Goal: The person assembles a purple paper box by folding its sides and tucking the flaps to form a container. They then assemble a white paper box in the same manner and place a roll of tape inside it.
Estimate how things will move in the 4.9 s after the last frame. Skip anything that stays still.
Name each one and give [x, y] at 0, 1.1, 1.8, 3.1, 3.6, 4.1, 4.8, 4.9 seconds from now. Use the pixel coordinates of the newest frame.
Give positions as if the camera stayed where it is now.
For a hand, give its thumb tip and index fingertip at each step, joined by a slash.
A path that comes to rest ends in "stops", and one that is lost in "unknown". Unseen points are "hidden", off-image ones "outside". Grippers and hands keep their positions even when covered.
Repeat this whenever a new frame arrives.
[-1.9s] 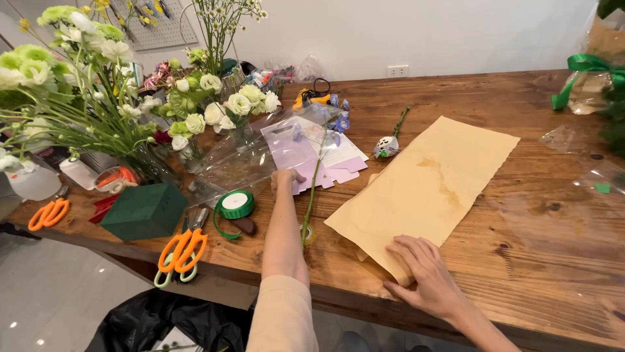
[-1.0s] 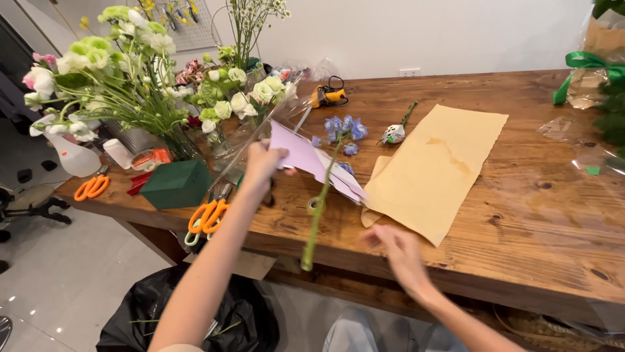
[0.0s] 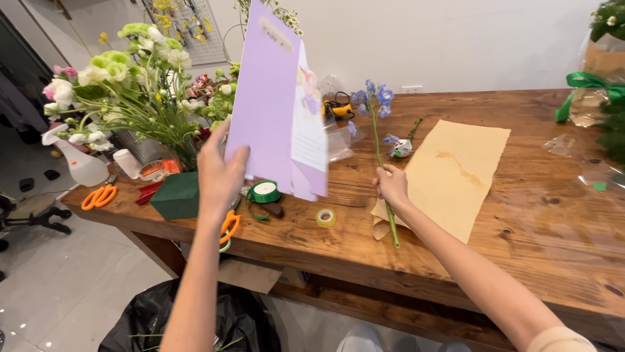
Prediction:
purple paper box: [276, 108] [421, 181] [403, 201] [367, 217] [374, 221] [370, 224] [375, 202] [374, 203]
left hand: [251, 152]/[241, 124] [395, 274]/[380, 248] [394, 245]/[391, 219] [395, 203]/[379, 174] [356, 246]/[346, 229] [328, 204]/[328, 201] [375, 251]/[313, 208] [380, 252]/[320, 209]
right hand: [378, 167]/[378, 166] [407, 216]/[405, 202] [412, 245]/[421, 223] [401, 243]/[404, 272] [415, 239]/[415, 266] [428, 247]/[428, 270] [422, 235]/[412, 251] [415, 242]/[403, 233]

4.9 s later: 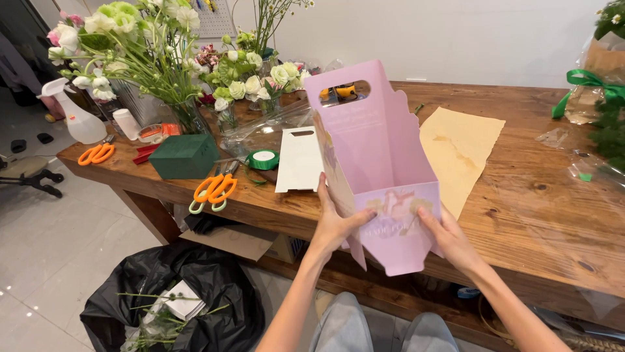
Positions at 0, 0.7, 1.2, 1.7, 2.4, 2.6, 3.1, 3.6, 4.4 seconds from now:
purple paper box: [376, 168] [381, 170] [383, 182] [387, 209] [441, 167] [430, 170] [402, 148] [455, 208] [462, 199]
left hand: [379, 211]/[323, 172] [331, 191]/[337, 199] [373, 216]/[326, 177] [375, 243]/[344, 196] [378, 241]/[362, 231] [396, 226]/[358, 217] [385, 177]/[394, 179] [446, 230]/[458, 242] [460, 240]/[464, 250]
right hand: [412, 208]/[402, 201] [426, 187]/[419, 180] [429, 219]/[398, 218] [404, 260]/[418, 205] [463, 174]/[436, 175] [440, 182]/[415, 180] [478, 207]/[470, 205] [499, 238]/[463, 174] [496, 240]/[465, 191]

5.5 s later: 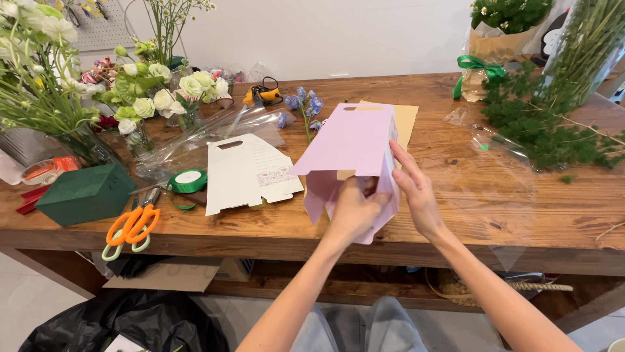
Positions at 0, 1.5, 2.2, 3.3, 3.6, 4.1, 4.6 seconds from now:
purple paper box: [352, 166] [356, 198] [350, 198] [351, 200] [349, 198] [363, 195] [344, 203]
left hand: [398, 195]/[386, 178] [356, 208]/[307, 165] [342, 203]/[305, 164] [326, 237]/[302, 158] [348, 222]/[299, 162] [312, 229]/[336, 186] [326, 203]/[307, 181]
right hand: [394, 172]/[391, 142] [384, 192]/[383, 172] [384, 187]/[378, 168] [381, 240]/[375, 177] [369, 241]/[374, 175] [422, 180]/[396, 168] [393, 202]/[373, 174]

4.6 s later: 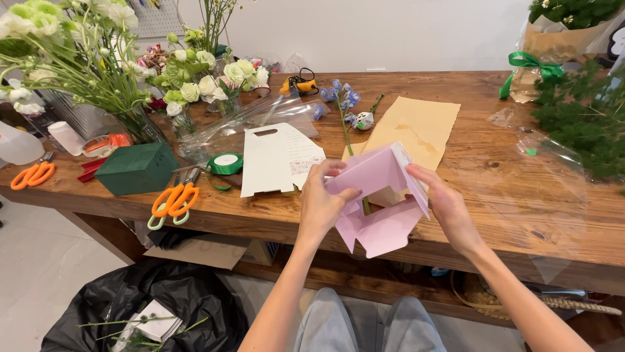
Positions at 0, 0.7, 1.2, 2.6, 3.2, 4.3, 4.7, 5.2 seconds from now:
purple paper box: [379, 196] [391, 197] [385, 199] [403, 186] [399, 178] [394, 143] [388, 161] [388, 186]
left hand: [360, 194]/[344, 170] [375, 198]/[362, 164] [371, 202]/[362, 169] [389, 217]/[385, 175] [399, 212]/[385, 188] [394, 211]/[391, 192] [386, 199]/[367, 186] [387, 253]/[388, 181]
right hand: [431, 198]/[411, 169] [415, 186]/[417, 154] [421, 224]/[418, 203] [422, 208]/[437, 218] [418, 202]/[446, 173] [430, 190]/[466, 171] [395, 212]/[472, 172] [427, 184]/[459, 141]

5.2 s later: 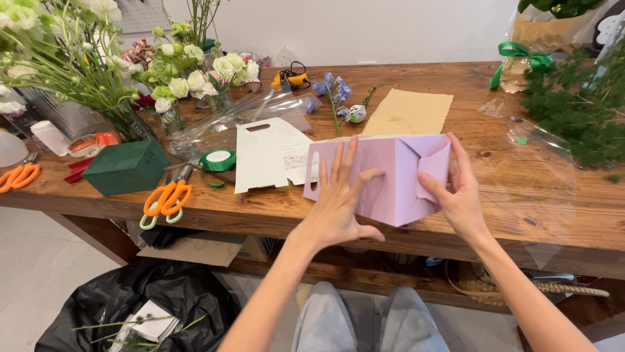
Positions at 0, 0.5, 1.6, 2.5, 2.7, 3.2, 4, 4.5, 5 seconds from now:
purple paper box: [383, 178] [384, 184] [394, 196] [390, 193] [373, 169] [409, 137] [389, 166] [382, 171] [394, 167]
left hand: [383, 244]/[382, 173] [408, 240]/[402, 167] [409, 256]/[393, 180] [405, 250]/[383, 175] [374, 244]/[418, 216] [391, 241]/[358, 165] [387, 228]/[337, 173] [362, 197]/[337, 169] [374, 255]/[326, 179]
right hand: [421, 174]/[452, 131] [427, 174]/[457, 130] [442, 170]/[424, 162] [436, 183]/[421, 168] [473, 160]/[404, 178] [407, 212]/[474, 153] [399, 240]/[399, 214] [395, 225]/[394, 209] [391, 241]/[398, 200]

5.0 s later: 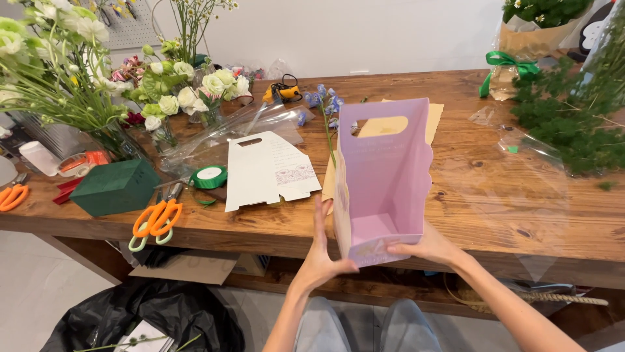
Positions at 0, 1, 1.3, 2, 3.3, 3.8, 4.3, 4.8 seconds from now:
purple paper box: [383, 181] [243, 163] [142, 189] [214, 118] [238, 137] stops
white paper box: [270, 171] [270, 171] [250, 164] [373, 74] [381, 189] [371, 211] [367, 213] [343, 211]
left hand: [365, 272]/[316, 194] [264, 233]/[211, 190] [167, 256]/[126, 227] [235, 164]/[190, 142] [350, 188]/[340, 169] [369, 224]/[359, 199] [368, 226]/[355, 205] [373, 227]/[371, 226]
right hand: [384, 254]/[390, 211] [326, 230]/[312, 168] [305, 201]/[287, 180] [435, 118]/[436, 113] [417, 237]/[424, 223] [423, 239]/[427, 226] [423, 240]/[424, 224] [418, 248]/[451, 187]

